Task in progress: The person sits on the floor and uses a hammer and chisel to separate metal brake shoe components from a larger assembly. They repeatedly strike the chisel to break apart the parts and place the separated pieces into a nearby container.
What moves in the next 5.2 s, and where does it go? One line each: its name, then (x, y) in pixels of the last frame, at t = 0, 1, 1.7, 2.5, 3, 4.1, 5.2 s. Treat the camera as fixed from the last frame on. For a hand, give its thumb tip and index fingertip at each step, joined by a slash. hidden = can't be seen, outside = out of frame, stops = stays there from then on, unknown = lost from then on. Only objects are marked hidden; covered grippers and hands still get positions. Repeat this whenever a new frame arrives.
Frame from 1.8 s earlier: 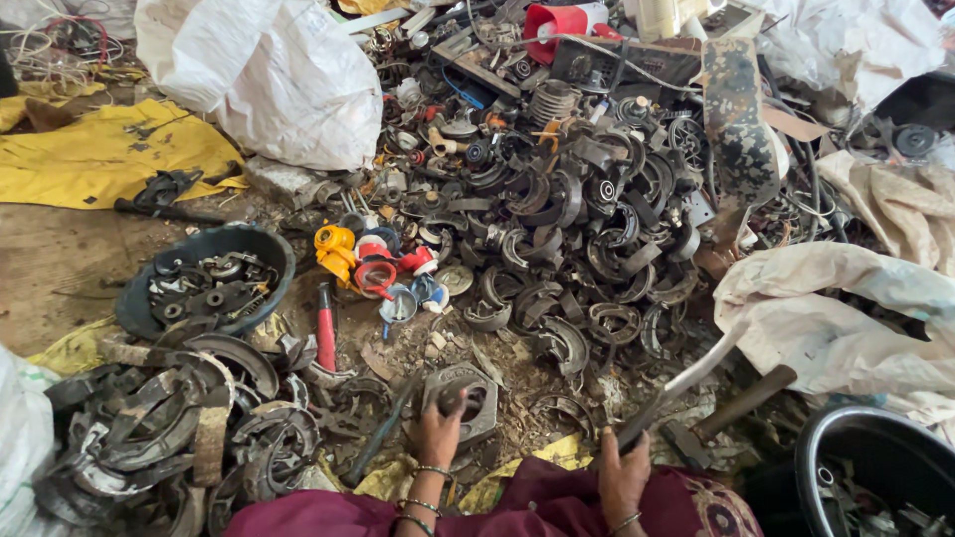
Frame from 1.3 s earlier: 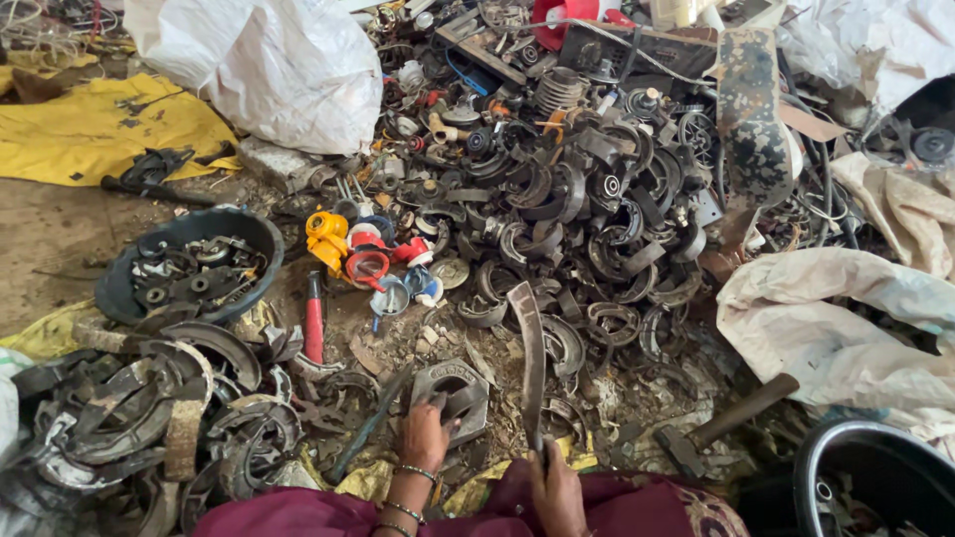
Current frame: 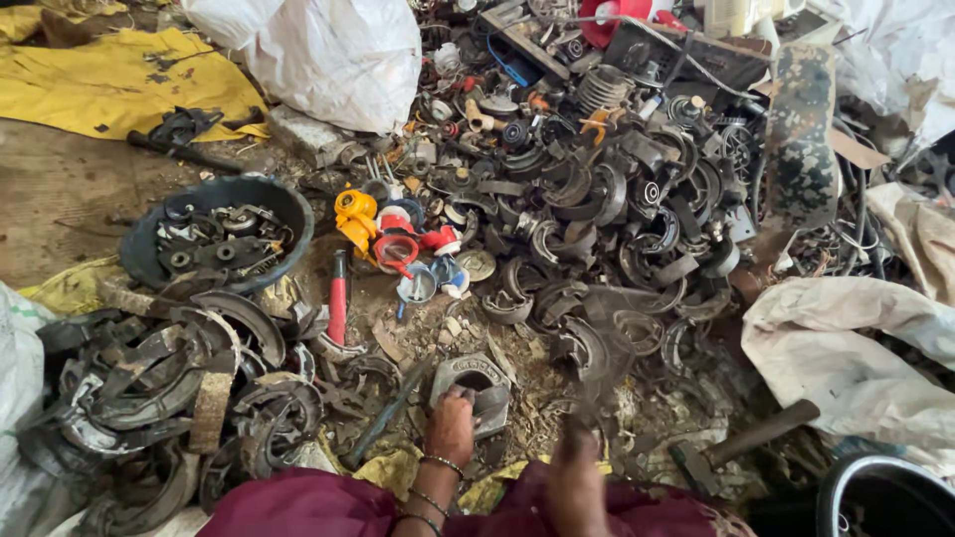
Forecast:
curved metal machete: (600, 373) (770, 453) (514, 396) (610, 347) (523, 390) (525, 381) (540, 355)
left hand: (469, 401)/(471, 394) (474, 395)/(476, 397) (473, 401)/(481, 402) (475, 418)/(476, 399) (462, 410)/(464, 416) (465, 411)/(466, 406) (465, 408)/(465, 407)
right hand: (558, 445)/(571, 430) (585, 446)/(601, 437) (530, 469)/(544, 455) (571, 439)/(587, 428) (535, 470)/(548, 459) (533, 460)/(549, 445) (540, 458)/(558, 445)

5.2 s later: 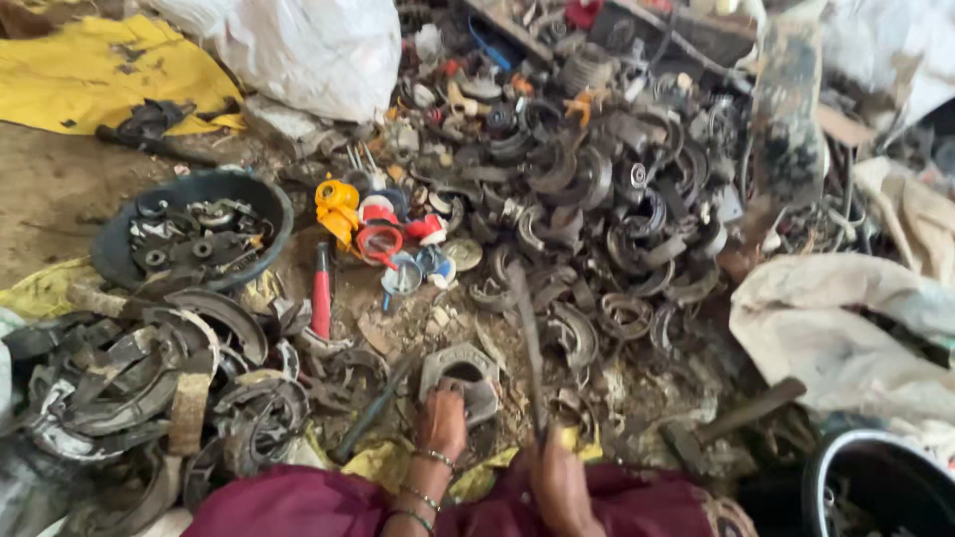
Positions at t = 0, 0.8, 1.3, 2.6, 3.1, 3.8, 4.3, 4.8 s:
curved metal machete: (533, 351) (550, 359) (602, 370) (523, 376) (520, 382) (611, 346) (561, 341) (543, 341)
curved metal brake shoe: (472, 394) (477, 397) (473, 399) (469, 410) (475, 414) (473, 400) stops
right hand: (534, 454)/(552, 441) (538, 453)/(553, 436) (542, 445)/(561, 435) (534, 462)/(549, 446) (533, 465)/(550, 441) (560, 437)/(573, 424) (548, 437)/(562, 428) (541, 445)/(559, 435)

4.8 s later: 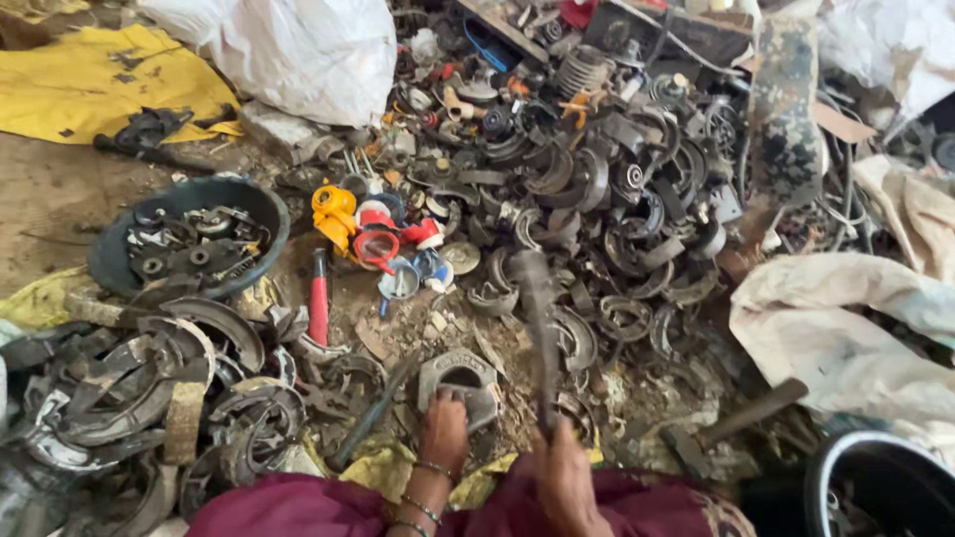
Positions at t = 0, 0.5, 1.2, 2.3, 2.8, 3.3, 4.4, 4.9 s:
curved metal machete: (543, 340) (544, 345) (622, 390) (526, 364) (511, 365) (525, 364) (525, 361) (527, 348)
right hand: (542, 445)/(559, 434) (542, 454)/(558, 443) (551, 434)/(569, 426) (527, 449)/(543, 431) (527, 453)/(541, 444) (529, 454)/(540, 443) (539, 445)/(540, 446) (531, 446)/(543, 433)

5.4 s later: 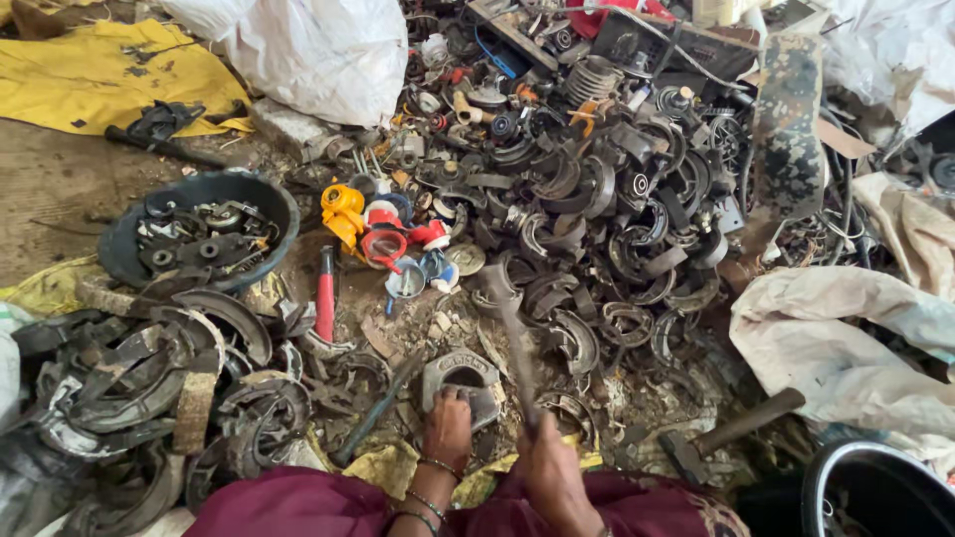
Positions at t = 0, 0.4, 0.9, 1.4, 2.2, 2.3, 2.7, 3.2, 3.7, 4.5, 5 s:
curved metal machete: (518, 349) (527, 369) (498, 381) (511, 379) (520, 372) (519, 372) (515, 374) (513, 363) (612, 364) (541, 334) (537, 337)
curved metal brake shoe: (473, 398) (470, 396) (470, 390) (478, 373) (468, 349) (471, 351) (474, 353) (472, 360) stops
left hand: (459, 412)/(462, 399) (452, 395)/(452, 391) (469, 409)/(456, 385) (482, 367)/(477, 366) (461, 351)/(465, 347) (467, 354)/(470, 357) (469, 356)/(467, 351) (470, 361)/(469, 356) (475, 363)/(467, 360) (480, 360)/(470, 361) (485, 359)/(469, 367)
right hand: (526, 437)/(539, 429) (531, 457)/(544, 446) (514, 455)/(526, 444) (517, 449)/(525, 441) (520, 441)/(528, 437) (519, 442)/(527, 440) (518, 445)/(527, 435) (521, 447)/(535, 437) (542, 432)/(557, 421) stops

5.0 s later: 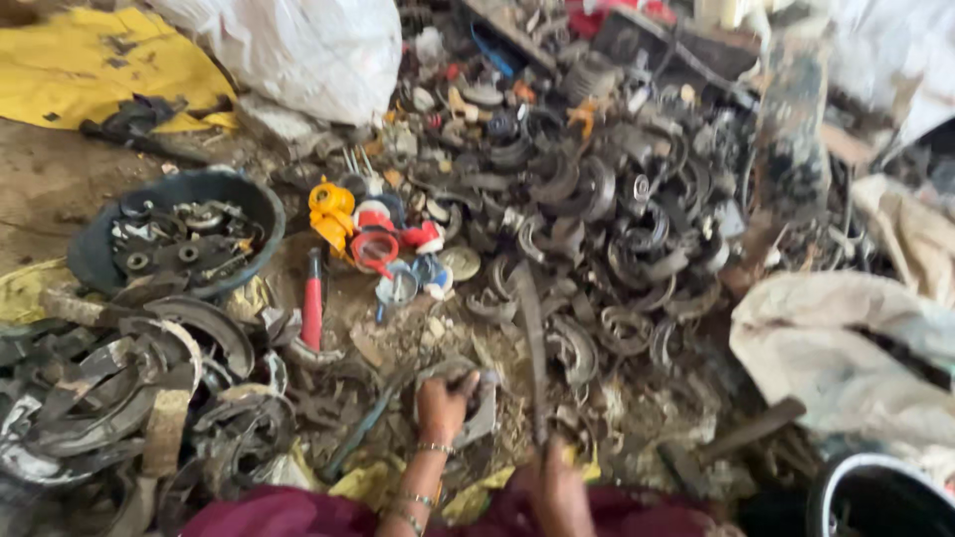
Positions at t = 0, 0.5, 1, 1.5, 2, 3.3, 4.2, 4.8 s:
curved metal machete: (536, 355) (536, 371) (551, 404) (523, 400) (508, 393) (630, 363) (539, 404) (551, 361)
right hand: (534, 460)/(550, 445) (531, 450)/(546, 440) (530, 459)/(543, 454) (525, 465)/(537, 458) (523, 466)/(532, 461) (568, 458)/(586, 449) (531, 465)/(542, 460) (547, 463)/(563, 453)

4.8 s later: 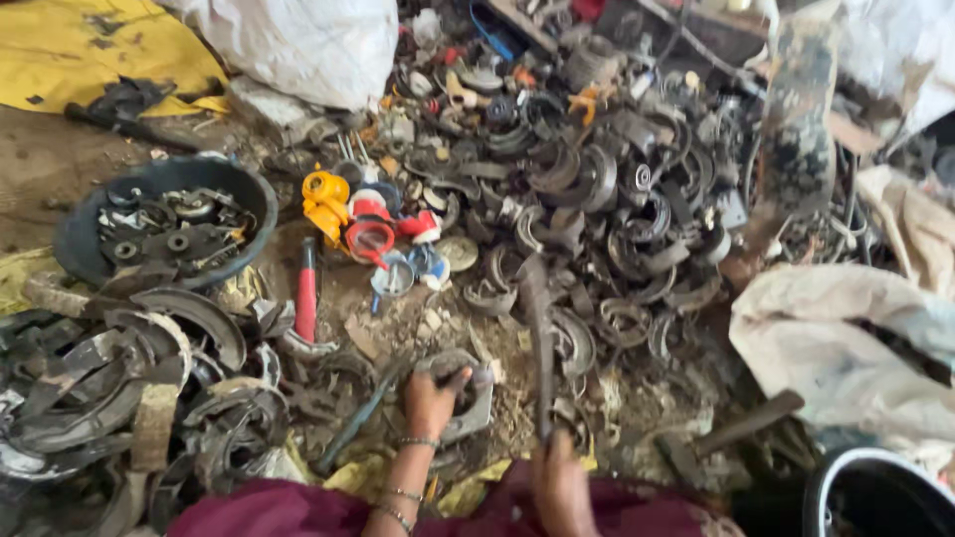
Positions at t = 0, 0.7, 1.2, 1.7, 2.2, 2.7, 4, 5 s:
curved metal machete: (543, 351) (776, 426) (695, 356) (680, 327) (601, 316) (577, 322) (751, 415) (759, 406)
right hand: (539, 452)/(555, 442) (603, 443)/(610, 431) (582, 434)/(589, 425) (575, 427)/(584, 419) (561, 428)/(572, 422) (553, 435)/(567, 420) (577, 421)/(588, 410) (583, 421)/(585, 418)

